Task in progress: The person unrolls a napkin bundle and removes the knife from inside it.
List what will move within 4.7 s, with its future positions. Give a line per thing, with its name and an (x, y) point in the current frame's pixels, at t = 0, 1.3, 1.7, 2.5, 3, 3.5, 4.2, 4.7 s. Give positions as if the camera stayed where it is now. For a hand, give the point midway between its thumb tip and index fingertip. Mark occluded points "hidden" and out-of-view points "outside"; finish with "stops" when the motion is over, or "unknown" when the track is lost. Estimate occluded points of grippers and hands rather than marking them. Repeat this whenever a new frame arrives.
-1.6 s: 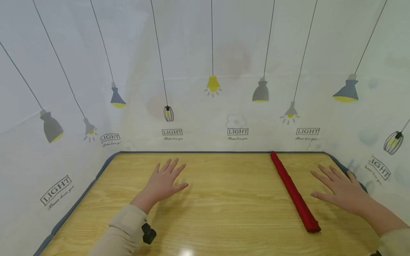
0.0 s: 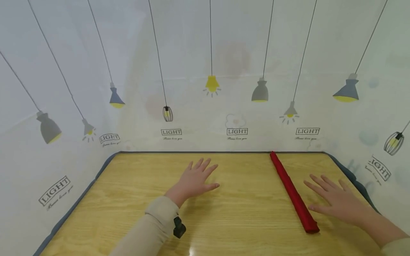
red cloth napkin: (292, 191) (292, 191) (292, 191) (293, 191) (294, 189) (295, 188) (300, 189) (304, 191)
left hand: (218, 172) (261, 179) (272, 185) (290, 195) (293, 195) (294, 195) (299, 195) (303, 197)
right hand: (301, 189) (302, 201) (301, 204) (303, 212) (303, 217) (304, 217) (311, 216) (312, 216)

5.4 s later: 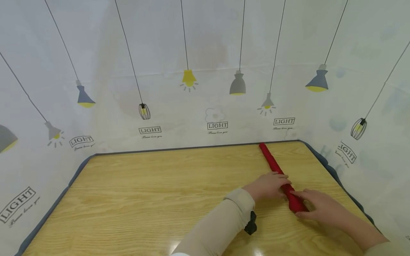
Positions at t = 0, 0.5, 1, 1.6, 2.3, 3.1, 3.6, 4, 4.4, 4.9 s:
red cloth napkin: (283, 177) (284, 177) (284, 177) (283, 179) (292, 196) (291, 198) (289, 198) (286, 197) (285, 197) (280, 197)
left hand: (285, 188) (289, 191) (298, 199) (293, 201) (291, 203) (282, 205) (278, 204) (275, 206) (274, 204) (269, 203)
right hand: (289, 202) (295, 201) (304, 200) (300, 201) stops

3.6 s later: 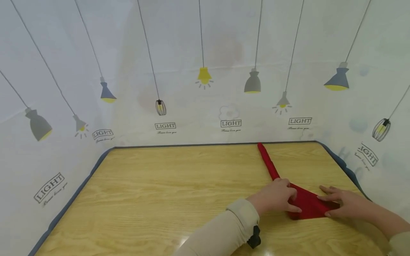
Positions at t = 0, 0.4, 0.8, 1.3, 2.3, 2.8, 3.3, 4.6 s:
red cloth napkin: (302, 198) (300, 198) (298, 197) (293, 197) (287, 195) (283, 195) (280, 195) (270, 194)
left hand: (291, 204) (288, 205) (287, 203) (281, 202) (271, 205) (268, 203) (266, 198) (250, 199)

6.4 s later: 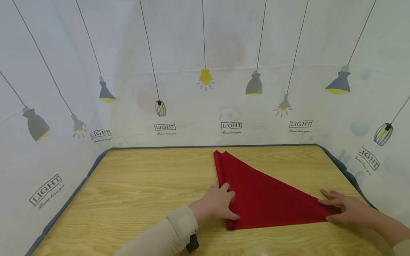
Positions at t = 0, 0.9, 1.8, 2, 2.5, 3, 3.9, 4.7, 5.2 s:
red cloth napkin: (259, 196) (256, 196) (252, 196) (251, 196) (250, 196) (248, 196) (247, 196) (244, 196) (242, 196)
iridescent table knife: hidden hidden hidden hidden hidden hidden (197, 173) (195, 174) (190, 180)
left hand: (233, 207) (224, 206) (219, 207) (217, 207) (213, 208) (210, 209) (205, 211) (200, 210) (197, 210)

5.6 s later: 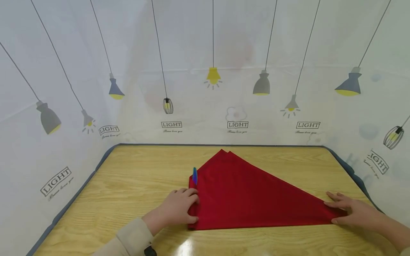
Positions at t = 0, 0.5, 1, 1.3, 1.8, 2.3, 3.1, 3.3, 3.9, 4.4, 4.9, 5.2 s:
red cloth napkin: (247, 195) (245, 195) (244, 195) (244, 195) (243, 195) (242, 195) (239, 194) (239, 193) (238, 193) stops
iridescent table knife: (195, 178) (193, 180) (190, 180) (189, 180) (186, 183) (183, 183) (179, 182) (177, 180) (173, 180) (168, 181) (167, 183) (164, 183)
left hand: (200, 208) (196, 207) (197, 209) (195, 208) (190, 208) (187, 210) (181, 206) (179, 203) (173, 201) (173, 204) (168, 203) (166, 202)

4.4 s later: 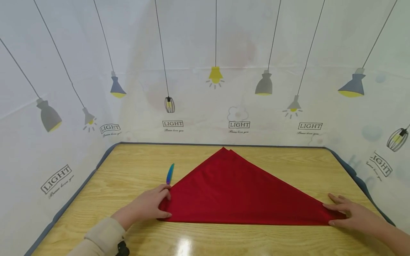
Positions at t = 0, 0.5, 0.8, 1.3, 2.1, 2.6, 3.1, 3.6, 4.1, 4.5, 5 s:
iridescent table knife: (168, 181) (167, 182) (165, 182) (164, 183) (163, 184) (160, 184) (159, 185) stops
left hand: (174, 204) (169, 202) (166, 202) (165, 202) (161, 198) (157, 198) (158, 196) (156, 196) (154, 195) (153, 195) (150, 193)

